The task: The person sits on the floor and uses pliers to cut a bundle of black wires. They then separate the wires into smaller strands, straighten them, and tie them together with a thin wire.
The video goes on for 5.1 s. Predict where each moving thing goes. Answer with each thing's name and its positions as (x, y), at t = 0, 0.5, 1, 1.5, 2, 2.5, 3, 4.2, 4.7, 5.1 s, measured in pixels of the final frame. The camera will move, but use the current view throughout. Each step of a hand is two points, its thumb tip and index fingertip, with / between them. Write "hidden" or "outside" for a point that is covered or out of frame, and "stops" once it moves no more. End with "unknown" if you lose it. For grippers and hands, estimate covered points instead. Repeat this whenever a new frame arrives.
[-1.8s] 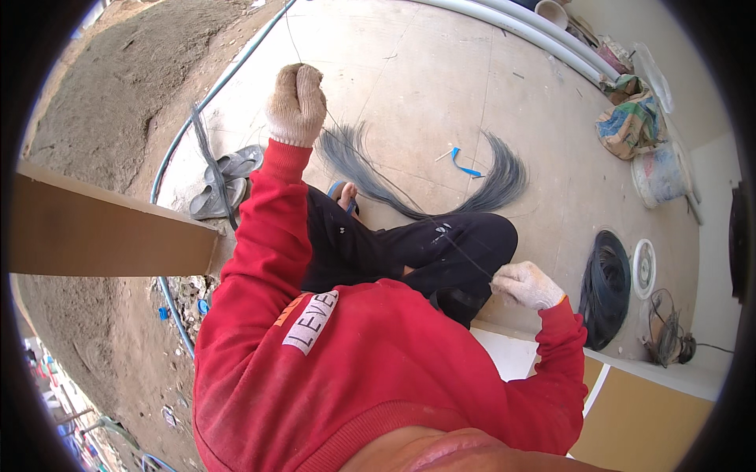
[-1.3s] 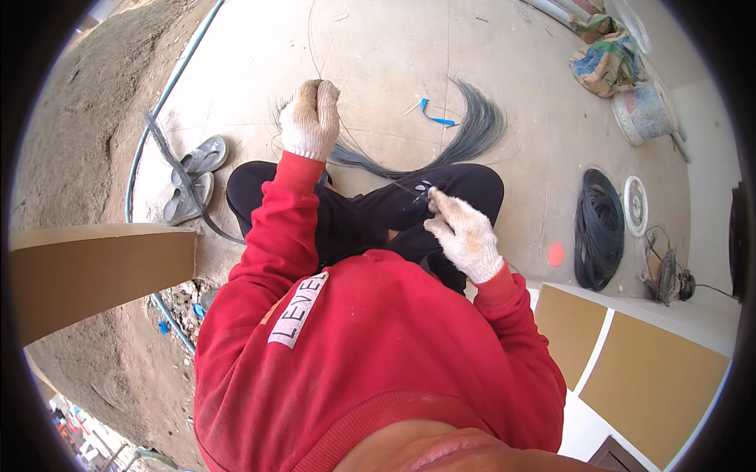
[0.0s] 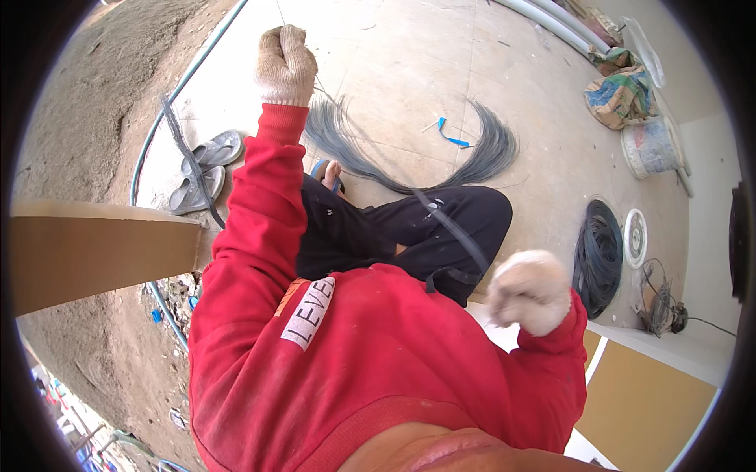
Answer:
long twisted wire: (419, 195) (429, 193) (411, 199) (401, 185) (374, 203) (382, 208) (403, 188) (396, 188) (405, 194) (403, 204)
left hand: (296, 30)/(299, 36) (293, 31)/(298, 36) (336, 108)/(329, 105) (329, 100)/(327, 101) (320, 89)/(319, 93) (335, 55)/(331, 60) (338, 37)/(336, 41) (380, 131)/(370, 120) (369, 143)/(310, 116) (372, 151)/(381, 148)
right hand: (513, 295)/(496, 289) (536, 309)/(517, 298) (548, 300)/(557, 281) (462, 216)/(473, 189) (488, 288)/(477, 280) (468, 319)/(458, 317) (483, 291)/(479, 297) (434, 209)/(434, 198) (423, 213)/(423, 204) (420, 227)/(418, 212)

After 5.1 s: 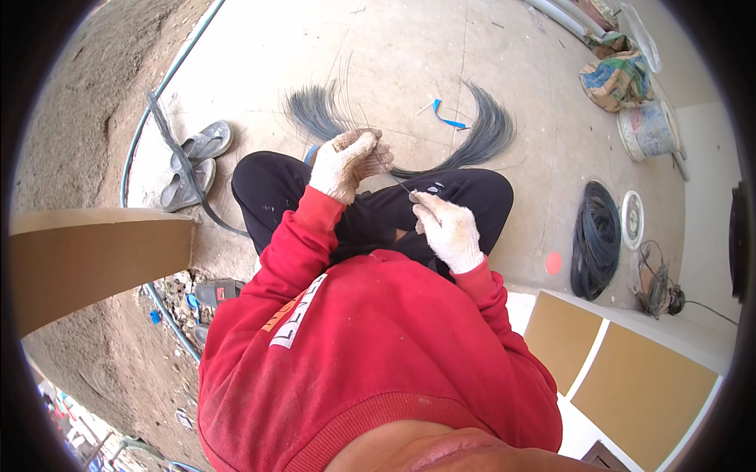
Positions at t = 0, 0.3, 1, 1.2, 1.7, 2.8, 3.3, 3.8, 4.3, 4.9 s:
long twisted wire: (409, 191) (422, 220) (491, 145) (414, 224) (422, 218) (552, 194) (564, 166) stops
left hand: (367, 135)/(375, 132) (354, 116)/(361, 113) (332, 52)/(342, 45) (352, 47)/(362, 41) (349, 37)/(355, 26) outside unknown
right hand: (419, 212)/(416, 196) (448, 248)/(440, 238) (499, 163)/(484, 163) (437, 264)/(428, 269) (431, 280)/(426, 286) (540, 201)/(535, 203) (537, 214)/(551, 216) (504, 220)/(502, 207) (391, 134)/(390, 123) (379, 142)/(378, 148)

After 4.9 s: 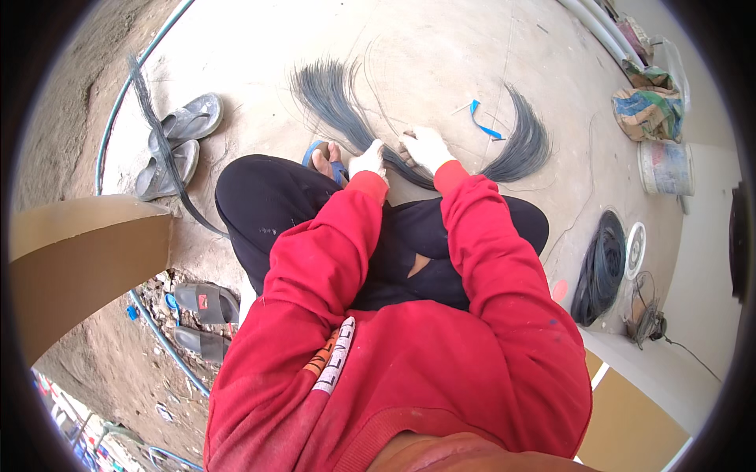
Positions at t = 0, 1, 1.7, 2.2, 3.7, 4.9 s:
thin wire strands: (399, 139) (399, 135) (399, 137) (399, 138) (546, 176) (424, 174)
left hand: (375, 140)/(377, 156) (388, 125)/(387, 122) (387, 123)/(385, 123) (391, 123)/(385, 119) (181, 140)/(232, 64) (418, 204)/(418, 185)
right hand: (400, 139)/(398, 145) (409, 142)/(412, 139) (403, 140)/(405, 136) (404, 145)/(402, 140) (674, 151)/(628, 195) (483, 125)/(465, 101)

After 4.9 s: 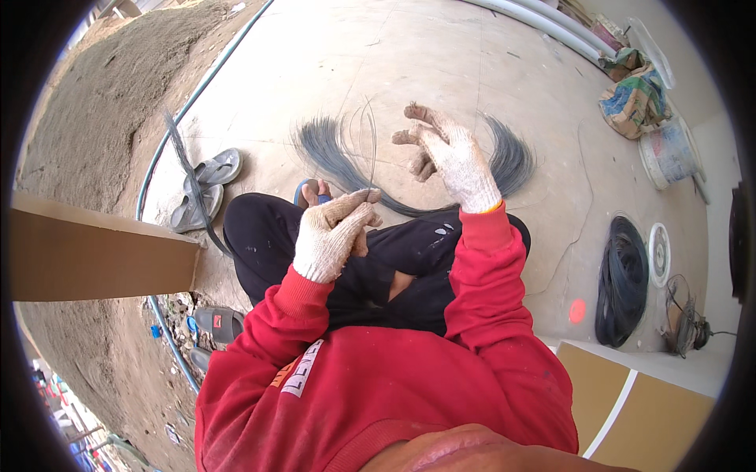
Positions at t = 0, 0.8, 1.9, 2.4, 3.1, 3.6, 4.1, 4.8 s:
thin wire strands: (372, 183) (424, 192) (384, 220) (383, 218) (377, 235) (380, 231) (385, 236) (389, 242)
left hand: (366, 206)/(372, 195) (418, 214)/(417, 201) (360, 252)/(369, 249) (365, 249)/(373, 241) (368, 250)/(378, 244) (364, 244)/(373, 242) (375, 250)/(383, 248) (379, 253)/(384, 250)
right hand: (417, 134)/(403, 120) (438, 150)/(432, 122) (442, 137)/(435, 127) (389, 220)/(381, 220) (384, 229)/(381, 220) (391, 218)/(385, 200) (391, 223)/(390, 205) (401, 220)/(401, 201)

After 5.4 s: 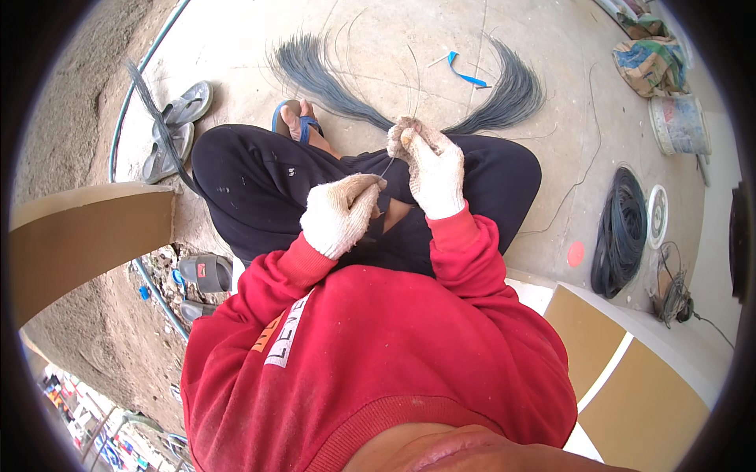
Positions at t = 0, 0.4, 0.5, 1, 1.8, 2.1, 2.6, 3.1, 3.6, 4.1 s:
thin wire strands: (387, 168) (391, 168) (391, 169) (396, 169) (403, 169) (405, 171) stops
left hand: (374, 187)/(380, 183) (376, 187)/(382, 183) (376, 190)/(383, 184) (377, 193)/(382, 189) (377, 195)/(383, 190) (376, 198)/(383, 193) (377, 200)/(382, 194) (369, 203)/(375, 197) (363, 207)/(372, 201) (365, 208)/(371, 199)
right hand: (407, 135)/(400, 121) (411, 136)/(415, 114) (411, 132)/(413, 114) (424, 130)/(424, 113) (437, 123)/(441, 108) (445, 120)/(442, 108) (452, 123)/(456, 111) (453, 124)/(455, 117) (461, 124)/(458, 110) (460, 122)/(465, 108)

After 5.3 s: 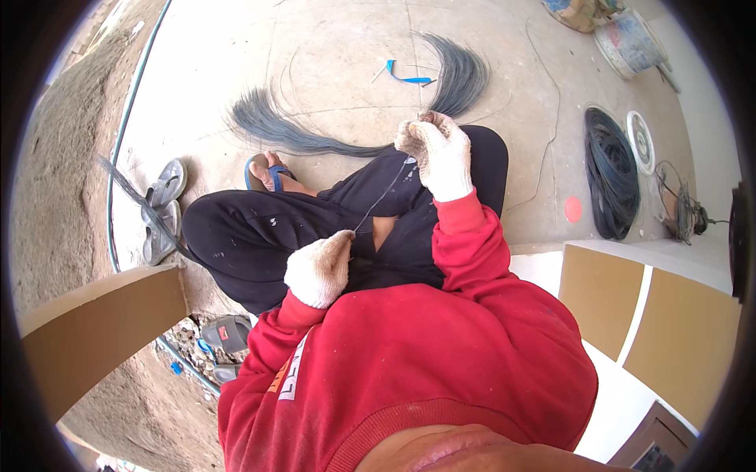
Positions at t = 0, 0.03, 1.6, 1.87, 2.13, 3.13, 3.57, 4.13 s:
thin wire strands: (377, 203) (377, 203) (425, 250) (419, 243) (422, 238) (420, 230) (412, 228) (427, 243)
left hand: (343, 241)/(347, 232) (343, 242)/(347, 233) (374, 258)/(389, 249) (369, 249)/(378, 243) (369, 242)/(376, 237) (363, 237)/(371, 233) (361, 238)/(371, 230) (393, 262)/(401, 246)
right hand: (419, 124)/(423, 118) (419, 125)/(423, 119) (495, 219)/(497, 218) (531, 218)/(532, 211) (524, 224)/(519, 213) (506, 203)/(511, 184) (515, 219)/(509, 212) (482, 240)/(465, 228)

